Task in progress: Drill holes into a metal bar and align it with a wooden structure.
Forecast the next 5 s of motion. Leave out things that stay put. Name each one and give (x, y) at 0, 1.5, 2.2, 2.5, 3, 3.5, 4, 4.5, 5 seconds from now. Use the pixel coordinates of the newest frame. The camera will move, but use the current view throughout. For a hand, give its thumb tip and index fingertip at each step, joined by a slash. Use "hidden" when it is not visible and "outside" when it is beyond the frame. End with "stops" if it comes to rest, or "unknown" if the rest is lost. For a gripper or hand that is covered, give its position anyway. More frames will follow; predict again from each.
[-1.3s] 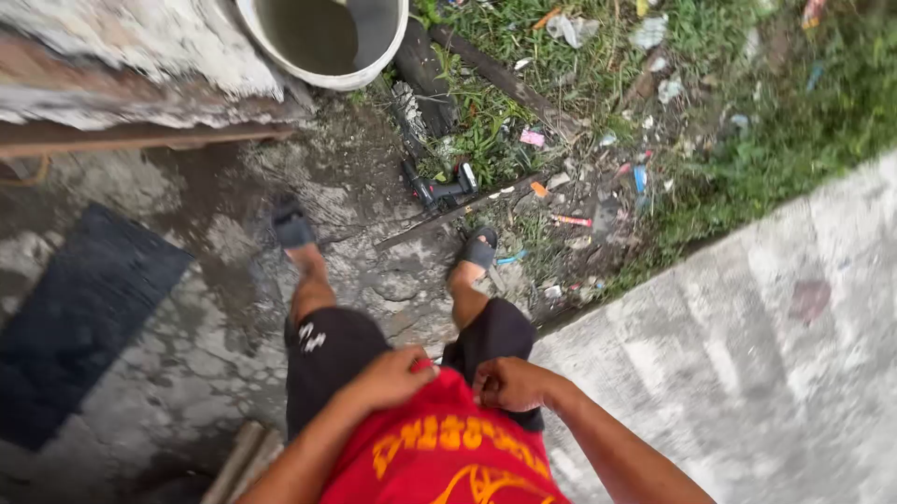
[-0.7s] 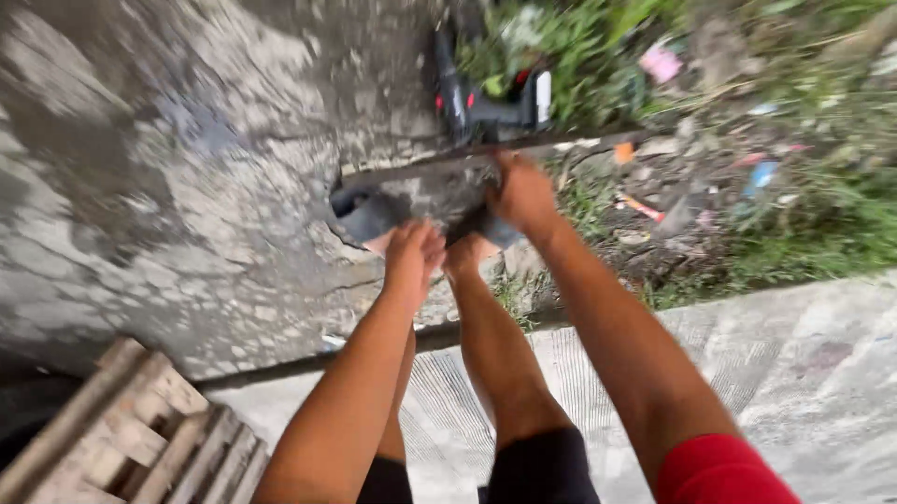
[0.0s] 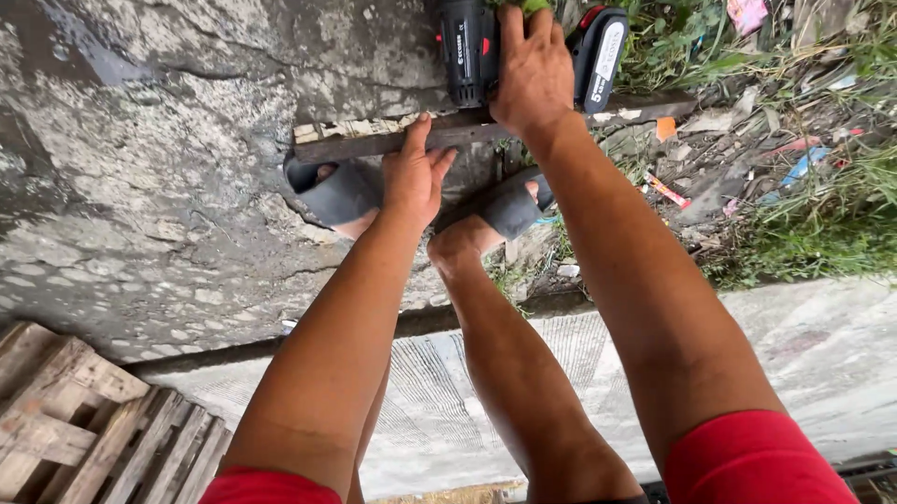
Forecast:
black and red cordless drill: (505, 53) (625, 307) (631, 303) (633, 301) (631, 292) (626, 284) (626, 277) (624, 288) (621, 291)
long dark brown bar with white patches: (491, 126) (463, 118) (455, 102) (505, 111) (516, 116) (513, 119) (544, 119) (555, 105) (568, 76)
left hand: (423, 120)/(426, 122) (352, 108)/(388, 96) (318, 90)/(332, 88) (360, 129)/(374, 158) (386, 118)/(383, 134) (366, 136)/(372, 161) (378, 134)/(342, 168) (396, 164)/(336, 155) (450, 145)/(446, 91)
right hand: (508, 96)/(509, 7) (583, 326)/(588, 322) (590, 323)/(596, 315) (594, 325)/(610, 287) (590, 319)/(595, 310) (587, 311)/(596, 293) (596, 305)/(599, 303) (591, 319)/(597, 313) (587, 321)/(590, 317)

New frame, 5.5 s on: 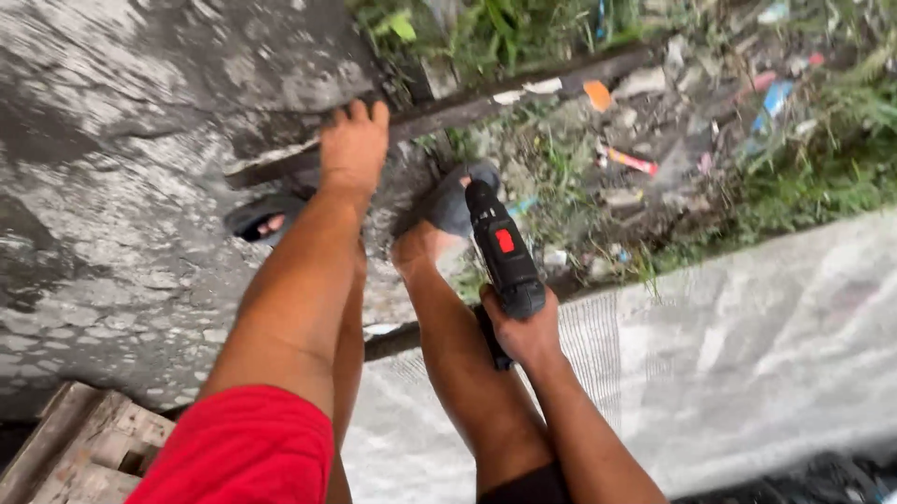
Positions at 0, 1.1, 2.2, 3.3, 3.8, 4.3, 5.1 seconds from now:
black and red cordless drill: (506, 259) (444, 231) (446, 202) (444, 194) (431, 191) (447, 184) (444, 180)
left hand: (372, 129)/(371, 115) (441, 198)/(438, 179) (438, 170)/(441, 156) (434, 166)/(440, 153) (419, 162)/(436, 160) (433, 158)/(446, 155) (414, 199)/(432, 200)
right hand: (484, 289)/(492, 291) (432, 264)/(449, 246) (440, 245)/(452, 238) (433, 237)/(453, 218) (427, 232)/(443, 208) (435, 230)/(449, 216) (423, 216)/(437, 214)

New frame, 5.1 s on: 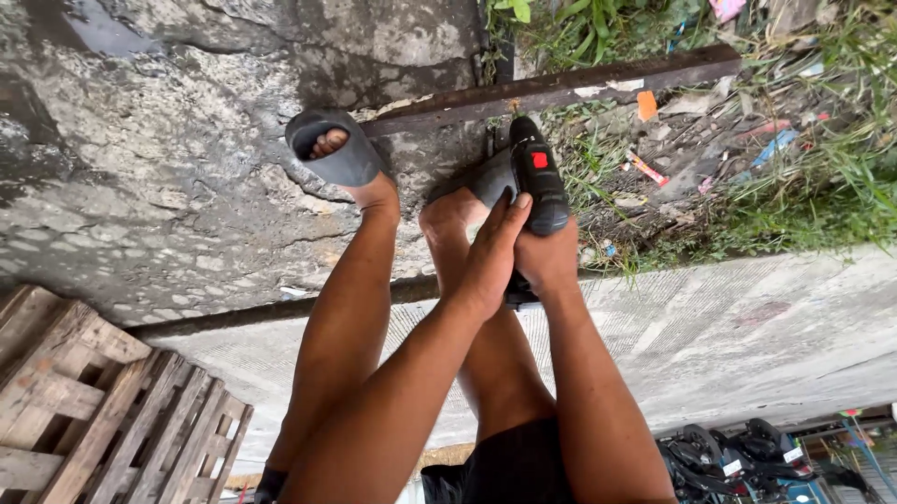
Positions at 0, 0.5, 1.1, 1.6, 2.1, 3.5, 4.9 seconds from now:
left hand: (519, 200)/(512, 194) (545, 288)/(504, 254) (531, 275)/(485, 246) (528, 265)/(486, 238) (533, 262)/(492, 234) (538, 260)/(498, 232) (537, 258)/(519, 234)
right hand: (511, 212)/(519, 210) (508, 215)/(512, 214) (506, 218)/(515, 227) (510, 215)/(514, 213) (507, 210)/(514, 216) (513, 243)/(517, 237) (508, 212)/(512, 204)

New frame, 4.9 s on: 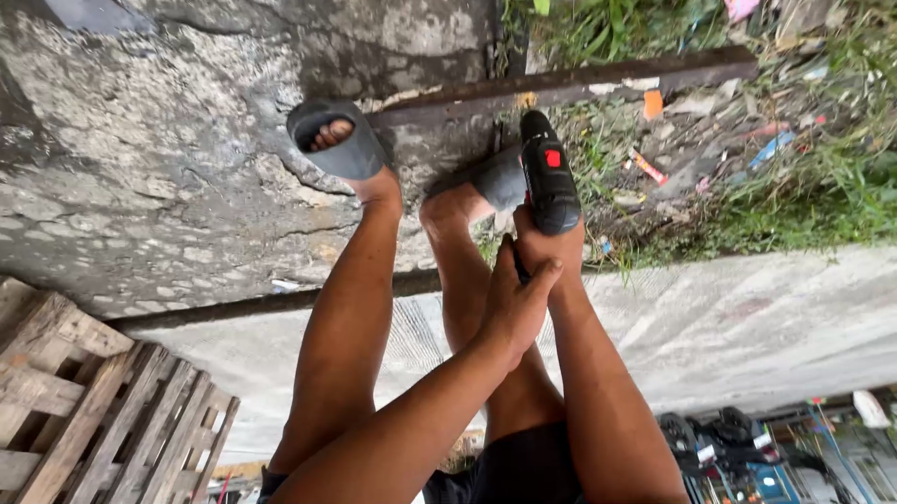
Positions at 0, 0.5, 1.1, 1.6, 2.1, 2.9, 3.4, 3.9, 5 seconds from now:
left hand: (557, 262)/(535, 235) (561, 258)/(537, 229) (557, 258)/(503, 231) (557, 257)/(515, 224) (561, 257)/(542, 226) (573, 224)/(516, 166) (585, 222)/(522, 159) (585, 219)/(519, 156) (590, 237)/(522, 171)
right hand: (525, 212)/(528, 204) (525, 206)/(528, 202) (531, 227)/(536, 226) (522, 203)/(525, 198) (526, 213)/(533, 219) (518, 216)/(532, 208) stops

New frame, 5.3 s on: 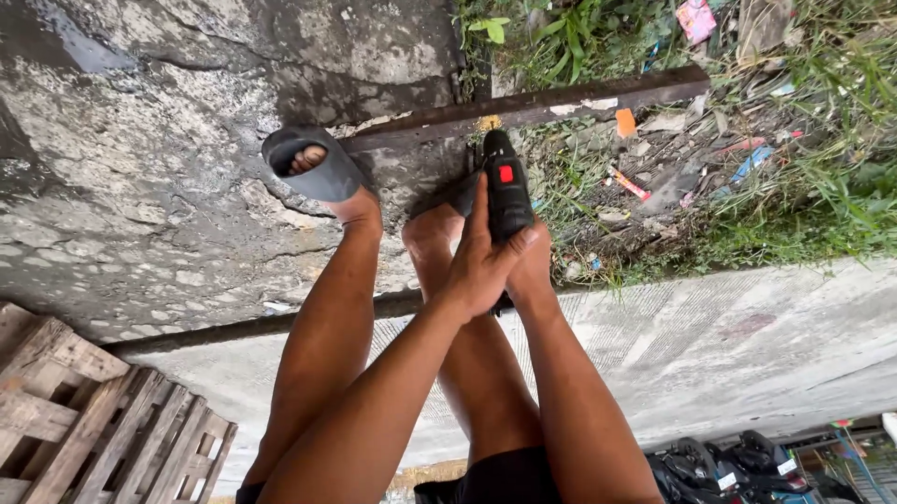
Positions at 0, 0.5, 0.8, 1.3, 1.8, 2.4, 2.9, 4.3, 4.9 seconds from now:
black and red cordless drill: (506, 192) (506, 188) (512, 205) (506, 185) (508, 197) (505, 190) (516, 215) outside hidden
long dark brown bar with white patches: (510, 111) (510, 111) (510, 111) (510, 111) (510, 111) (510, 111) (510, 111) outside hidden
left hand: (533, 233)/(478, 176) (533, 228)/(480, 170) (542, 253)/(482, 190) (533, 225)/(478, 169) (538, 242)/(475, 184) (530, 230)/(476, 176) (546, 262)/(484, 201) outside unknown
right hand: (500, 225)/(501, 224) (499, 222)/(502, 221) (501, 241)/(508, 230) (499, 225)/(505, 222) (500, 236)/(506, 229) (498, 225)/(505, 226) (503, 259)/(508, 248) outside unknown

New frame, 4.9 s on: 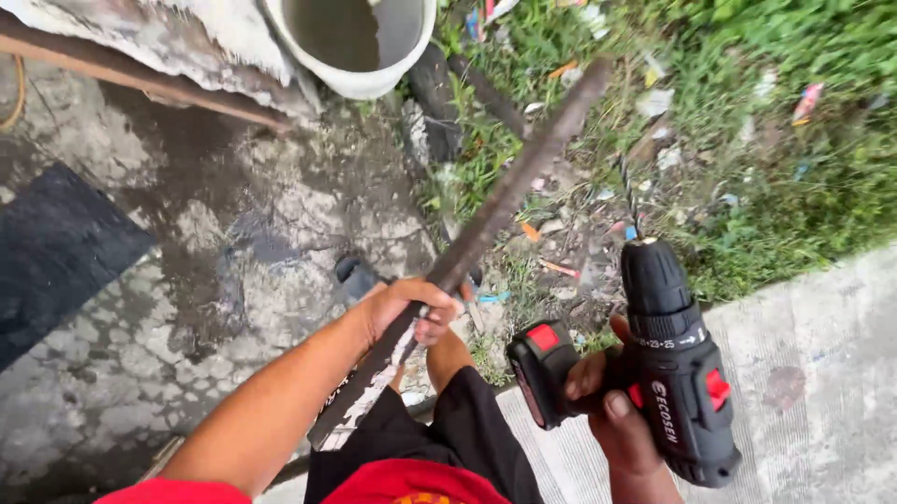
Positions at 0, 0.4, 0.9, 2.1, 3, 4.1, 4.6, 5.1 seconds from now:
black and red cordless drill: (659, 367) (670, 383) (706, 397) outside outside outside hidden hidden
long dark brown bar with white patches: (469, 245) (474, 215) (379, 213) (455, 267) outside hidden hidden hidden
left hand: (448, 306)/(468, 299) (437, 313)/(436, 284) (301, 402)/(260, 356) (443, 366)/(422, 321) outside unknown
right hand: (612, 396)/(612, 315) (621, 415)/(610, 379) (649, 431)/(652, 340) outside outside outside unknown

